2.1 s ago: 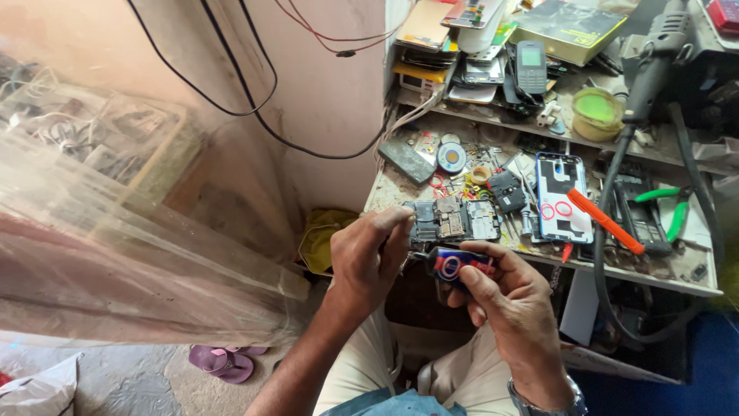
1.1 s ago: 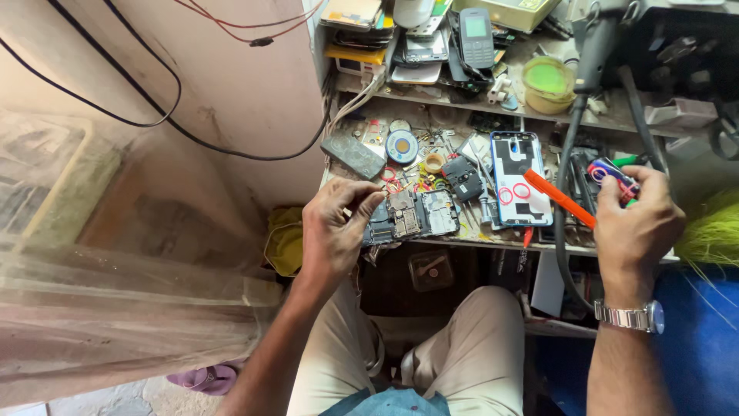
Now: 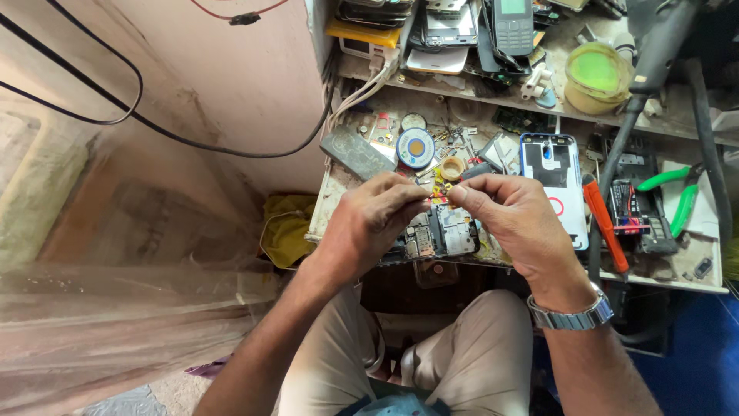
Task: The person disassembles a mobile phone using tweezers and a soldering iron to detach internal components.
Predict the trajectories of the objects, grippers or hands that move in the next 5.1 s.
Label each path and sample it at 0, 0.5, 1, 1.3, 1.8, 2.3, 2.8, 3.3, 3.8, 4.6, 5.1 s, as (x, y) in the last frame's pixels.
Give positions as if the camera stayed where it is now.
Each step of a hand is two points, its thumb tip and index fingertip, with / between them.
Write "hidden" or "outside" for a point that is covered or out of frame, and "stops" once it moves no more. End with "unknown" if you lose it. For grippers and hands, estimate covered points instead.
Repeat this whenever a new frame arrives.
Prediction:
metal tweezers: hidden hidden (507, 199) (508, 197) (502, 186) (519, 212) (550, 198) (515, 231) (497, 231) stops
black plastic phone inner cover: (477, 172) (477, 172) (477, 172) (477, 172) (477, 172) (488, 177) (487, 185) stops
left hand: (427, 208)/(429, 191) (416, 203)/(418, 191) (426, 203)/(423, 194) (423, 200)/(422, 190) (429, 204)/(423, 198) (431, 206)/(423, 201) (429, 206)/(419, 203) (430, 208)/(422, 201) (429, 211)/(418, 205) stops
right hand: (457, 193)/(450, 194) (506, 210)/(511, 204) (490, 231)/(501, 228) (485, 226)/(499, 222) (481, 213)/(498, 217) (549, 227)/(546, 235) (561, 225)/(535, 205) (470, 223)/(478, 214) (460, 221)/(465, 212) stops

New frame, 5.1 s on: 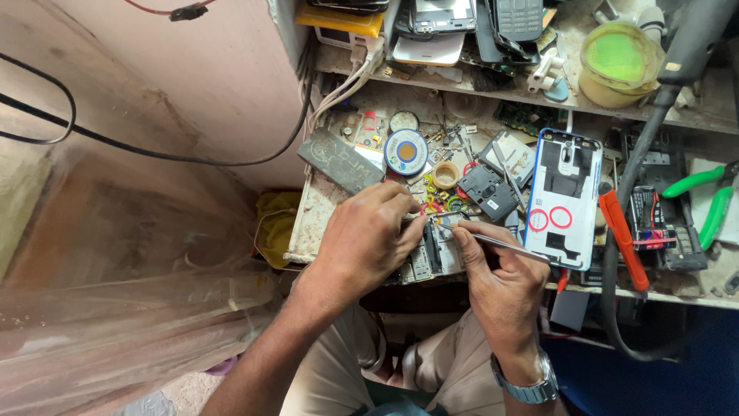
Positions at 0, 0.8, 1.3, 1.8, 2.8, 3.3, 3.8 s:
opened smartphone body: (425, 251) (425, 251) (425, 251) (405, 252) (385, 247) (427, 249) (448, 248)
metal tweezers: (499, 243) (497, 242) (497, 242) (511, 243) (468, 272) stops
left hand: (425, 220)/(410, 212) (366, 224)/(360, 211) (347, 234)/(341, 222) (394, 277)/(373, 217) (451, 299)/(460, 216) (441, 278)/(443, 212) (435, 249)/(428, 248)
right hand: (457, 234)/(464, 222) (456, 231)/(464, 219) (456, 232)/(461, 222) (468, 231)/(475, 221) (457, 265)/(472, 266) (455, 261)/(478, 270) (459, 256)/(481, 269)

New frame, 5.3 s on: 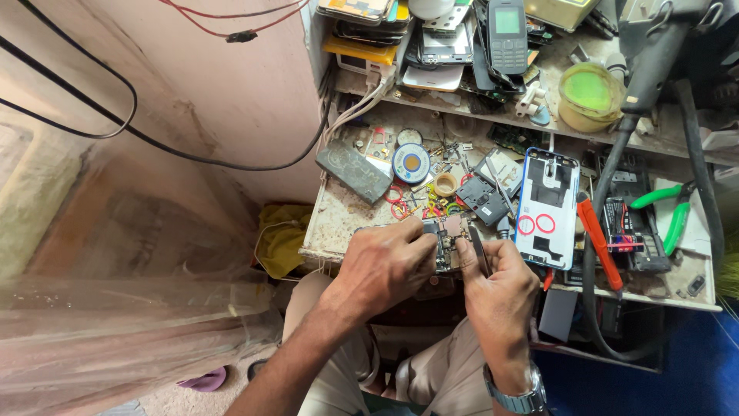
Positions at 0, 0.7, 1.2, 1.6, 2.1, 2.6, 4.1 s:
opened smartphone body: (441, 244) (419, 248) (417, 246) (421, 293) (406, 410) outside outside
metal tweezers: (479, 251) (475, 248) (481, 250) (506, 267) (448, 333) (448, 362) (444, 377)
left hand: (433, 257)/(421, 254) (415, 288)/(405, 216) (410, 285)/(395, 204) (426, 350)/(379, 260) (408, 361)/(415, 351) (397, 388)/(407, 363) (397, 402)/(396, 408)
right hand: (460, 241)/(476, 252) (456, 245)/(483, 248) (457, 253)/(477, 248) (467, 286)/(468, 288) (436, 370)/(436, 369) (434, 392)/(426, 381) (425, 408)/(415, 388)

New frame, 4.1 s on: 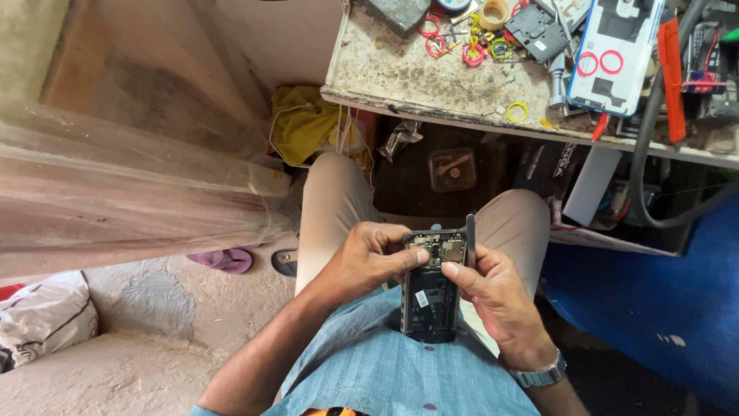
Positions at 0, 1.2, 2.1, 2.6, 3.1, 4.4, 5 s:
opened smartphone body: (432, 287) (431, 287) (458, 281) (466, 304) (457, 273) (439, 263) (435, 269)
metal tweezers: (470, 242) (471, 239) (484, 207) (461, 210) (471, 234) (491, 268) (471, 286)
left hand: (423, 255)/(422, 264) (424, 256)/(423, 263) (415, 241)/(432, 204) (432, 280)/(444, 254) (422, 248)/(421, 230) (421, 265)/(424, 233) (407, 267)/(430, 254)
right hand: (450, 268)/(439, 255) (448, 266)/(439, 258) (466, 232)/(437, 238) (459, 244)/(437, 254) (491, 248)/(433, 256) (452, 287)/(454, 257) (448, 287)/(450, 260)

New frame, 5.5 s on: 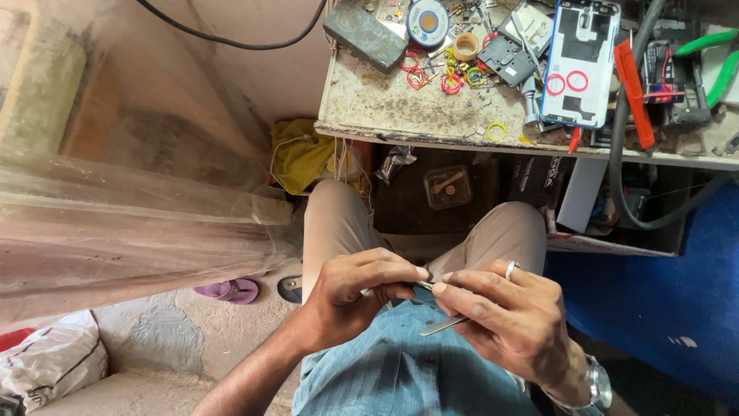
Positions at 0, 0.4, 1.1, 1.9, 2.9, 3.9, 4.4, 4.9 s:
opened smartphone body: (425, 290) (430, 296) (441, 267) (449, 103) (437, 101) stops
metal tweezers: (445, 325) (468, 295) (547, 198) (553, 61) (512, 52) stops
left hand: (408, 293)/(422, 272) (408, 301)/(424, 287) (388, 259)/(413, 251) (399, 112)/(412, 94) stops
right hand: (436, 308)/(440, 287) (447, 307)/(450, 295) (517, 218)/(478, 237) (504, 75)/(504, 75) (457, 75)/(464, 70) stops

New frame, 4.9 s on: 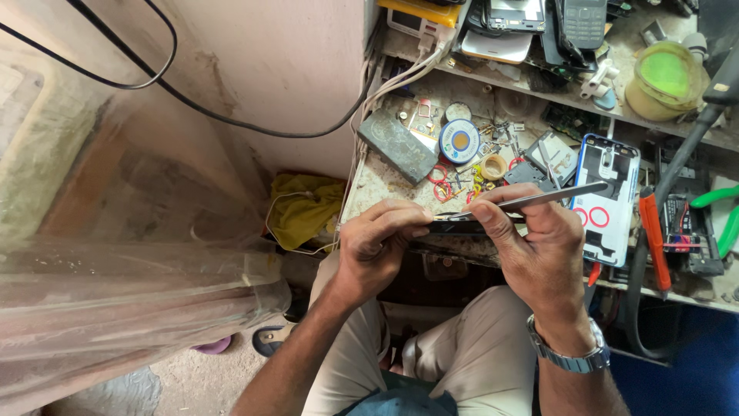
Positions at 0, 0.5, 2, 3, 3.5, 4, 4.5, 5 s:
opened smartphone body: (453, 226) (453, 227) (454, 228) (478, 346) (474, 393) (452, 408) (445, 406) (439, 408)
metal tweezers: (533, 200) (534, 200) (533, 198) (553, 358) (549, 408) (504, 410) (489, 398) (483, 399)
left hand: (412, 225)/(427, 215) (414, 226)/(426, 214) (417, 224)/(425, 213) (404, 333)/(428, 340) (407, 377)/(424, 393) (425, 402)/(433, 412) (433, 412)/(432, 411) (433, 407)/(432, 406)
right hand: (477, 207)/(482, 201) (477, 207)/(482, 201) (477, 208)/(482, 201) (499, 359)/(513, 337) (502, 407)/(517, 385) (465, 410)/(467, 397) (465, 406)/(472, 394) (455, 409)/(476, 398)

